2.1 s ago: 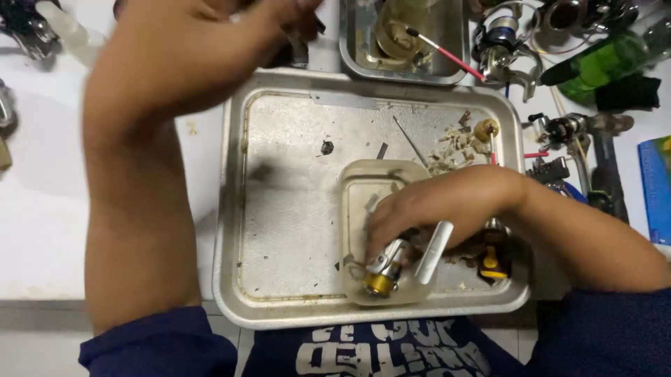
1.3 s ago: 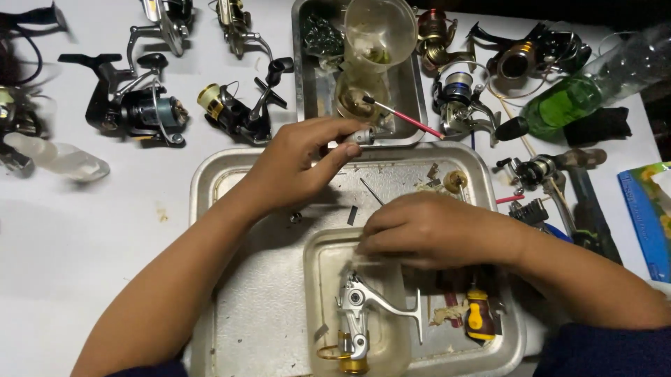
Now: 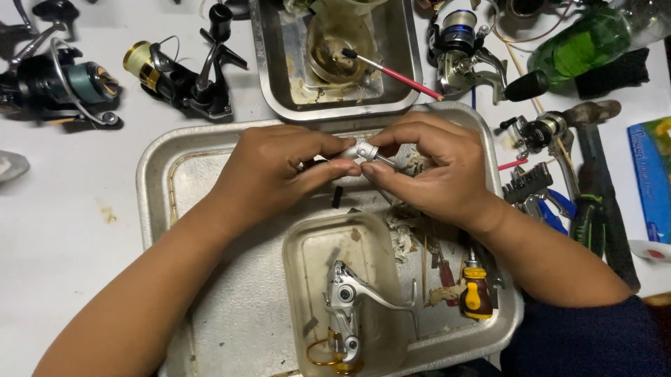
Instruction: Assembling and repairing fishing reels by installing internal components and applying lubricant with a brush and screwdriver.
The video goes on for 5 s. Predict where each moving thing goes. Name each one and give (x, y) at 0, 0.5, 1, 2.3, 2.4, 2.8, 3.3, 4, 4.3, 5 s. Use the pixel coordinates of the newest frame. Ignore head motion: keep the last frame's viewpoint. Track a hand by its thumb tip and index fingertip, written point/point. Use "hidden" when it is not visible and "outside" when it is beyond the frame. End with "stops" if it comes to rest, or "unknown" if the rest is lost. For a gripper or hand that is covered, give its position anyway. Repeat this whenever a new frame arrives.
silver reel crank handle with black knob: (360, 152) (356, 160) (356, 163) (312, 126) (313, 126) (311, 125) (309, 119) (311, 123) (315, 126) (323, 128)
screwdriver with translucent red handle: (442, 262) (442, 262) (442, 262) (442, 262) (442, 262) (442, 262) (442, 262) (436, 242) (469, 243) (559, 202)
left hand: (353, 165)/(348, 151) (356, 174)/(353, 157) (356, 176)/(351, 157) (316, 125)/(318, 102) (314, 123)/(316, 101) (313, 118)/(313, 98) (307, 113)/(282, 126) (310, 117)/(296, 117) (321, 122)/(321, 102) (329, 135)/(332, 114)
right hand: (363, 158)/(370, 142) (365, 163)/(369, 152) (367, 169)/(387, 141) (489, 61)/(503, 85) (471, 107)/(469, 94) (468, 198)/(454, 185) (512, 201)/(494, 194) (447, 257)/(438, 230) (467, 257)/(466, 242) (503, 228)/(475, 214)

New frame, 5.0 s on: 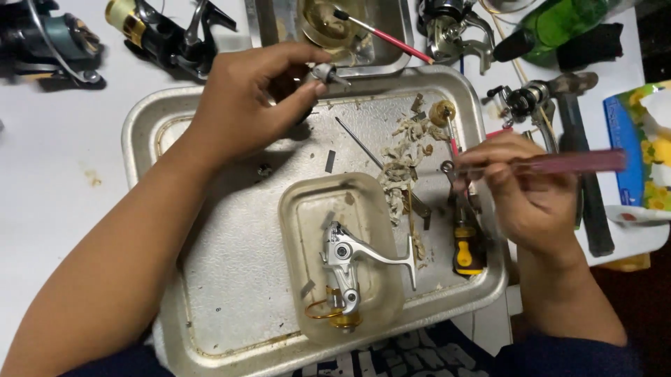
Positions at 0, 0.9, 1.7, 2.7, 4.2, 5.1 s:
silver reel crank handle with black knob: (318, 78) (346, 114) (345, 115) (348, 115) (350, 120) (352, 119)
screwdriver with translucent red handle: (540, 164) (488, 108) (466, 150) (473, 164) (497, 127) (517, 106)
left hand: (323, 85)/(326, 62) (339, 127)/(357, 100) (342, 127)/(357, 102) (347, 126)/(357, 102) (344, 132)/(356, 109) (355, 135)/(350, 122)
right hand: (492, 170)/(464, 163) (451, 115)/(441, 111) (436, 150)/(422, 141) (450, 166)/(426, 149) (432, 129)/(440, 119) (464, 104)/(485, 96)

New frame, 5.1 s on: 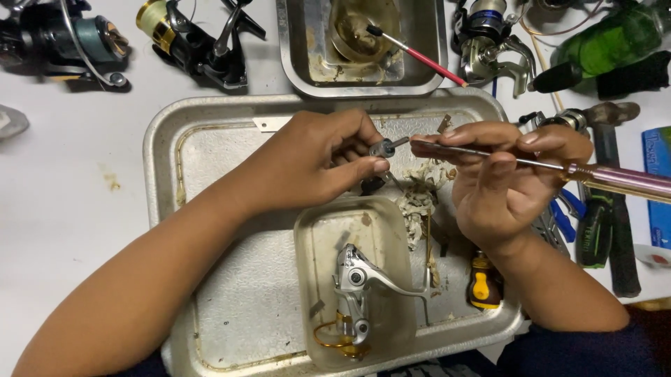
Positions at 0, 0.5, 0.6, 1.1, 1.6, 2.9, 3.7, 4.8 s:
screwdriver with translucent red handle: (568, 170) (521, 211) (520, 211) (506, 226) (494, 226) (500, 237) (480, 243) (500, 235)
left hand: (381, 170)/(377, 156) (390, 160)/(372, 150) (392, 162)/(372, 152) (392, 163)/(368, 148) (393, 169)/(367, 149) (392, 180)/(372, 160) (384, 181)/(376, 155) (387, 177)/(377, 164)
right hand: (504, 152)/(528, 145) (466, 180)/(481, 175) (465, 179)/(475, 175) (445, 185)/(443, 187) (424, 178)/(437, 192) (421, 184)/(435, 187) (424, 183)/(435, 184) (422, 184)/(444, 192)

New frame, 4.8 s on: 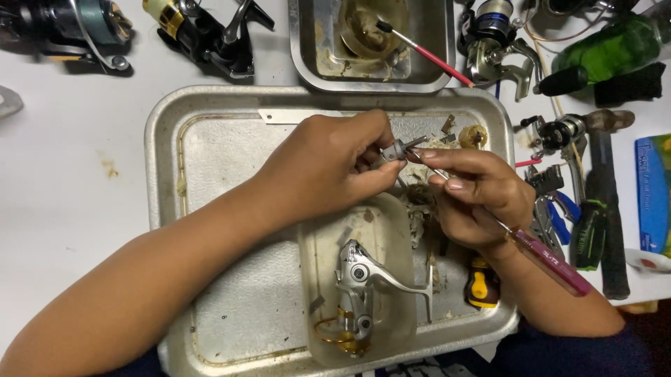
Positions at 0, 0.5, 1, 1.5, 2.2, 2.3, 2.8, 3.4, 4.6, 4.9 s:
silver reel crank handle with black knob: (393, 153) (393, 135) (387, 120) (391, 133) (415, 136) (413, 136) (410, 134) (413, 142) (424, 161) (424, 142)
screwdriver with translucent red handle: (513, 232) (556, 206) (474, 204) (426, 228) stops
left hand: (397, 174)/(388, 160) (396, 155)/(396, 134) (376, 118)/(380, 95) (381, 120)/(376, 93) (392, 133)/(386, 111) (394, 140)/(372, 127) (396, 139)/(389, 118) (391, 144)/(399, 124) (389, 162)/(400, 148) (385, 158)/(405, 123)
right hand: (431, 181)/(454, 190) (474, 169)/(490, 167) (455, 253)/(462, 249) (454, 257)/(451, 211) (416, 156)/(421, 142) (418, 159)/(421, 146) (409, 162)/(420, 151) (416, 154)/(430, 137) (399, 174)/(409, 153) (417, 155)/(424, 126)

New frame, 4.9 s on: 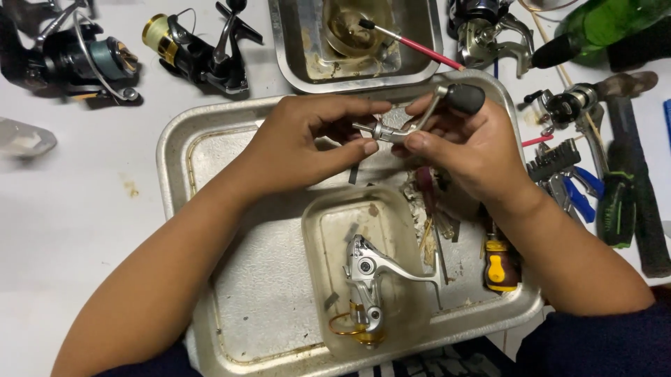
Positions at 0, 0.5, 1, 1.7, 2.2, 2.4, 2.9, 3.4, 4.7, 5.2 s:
silver reel crank handle with black knob: (411, 128) (407, 124) (400, 115) (387, 114) (393, 129) (395, 130) (393, 135) (392, 135) (377, 123) (413, 123)
left hand: (373, 147)/(389, 112) (376, 142)/(382, 119) (374, 134)/(380, 111) (364, 123)/(357, 140) (375, 137)/(349, 169) (377, 140)/(356, 174) (378, 142)/(345, 176) (375, 139)/(352, 177) (359, 129)/(354, 123) (335, 89)/(317, 123)
right hand: (407, 141)/(412, 111) (428, 117)/(412, 92) (418, 117)/(409, 116) (411, 132)/(403, 106) (429, 110)/(411, 102) (428, 108)/(410, 105) (429, 105)/(407, 112) (431, 106)/(408, 114) (391, 140)/(382, 113) (401, 129)/(399, 114)

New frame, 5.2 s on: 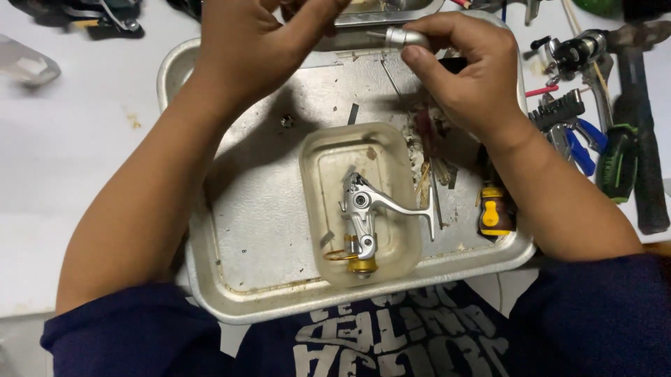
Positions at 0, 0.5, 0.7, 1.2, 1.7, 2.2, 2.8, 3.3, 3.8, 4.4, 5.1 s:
silver reel crank handle with black knob: (419, 40) (524, 41) (576, 41) (586, 68) (572, 63) (562, 62) (560, 68) (558, 70) (534, 85) (541, 79) (538, 72)
left hand: outside/(323, 29) (414, 96)/(428, 91) (425, 86)/(438, 88) (424, 100)/(433, 98) (416, 85)/(405, 81) (429, 71)/(424, 69) (461, 75)/(445, 63) (418, 89)/(414, 97) (432, 90)/(427, 90) (454, 64)/(419, 41) (395, 205)/(383, 200)
right hand: (407, 46)/(406, 31) outside (567, 50)/(569, 27) (578, 76)/(577, 59) (568, 73)/(564, 60) (560, 73)/(558, 57) (555, 75)/(554, 61) (554, 78)/(551, 65) (527, 91)/(534, 74) (533, 84)/(538, 70) (533, 81)/(536, 66)

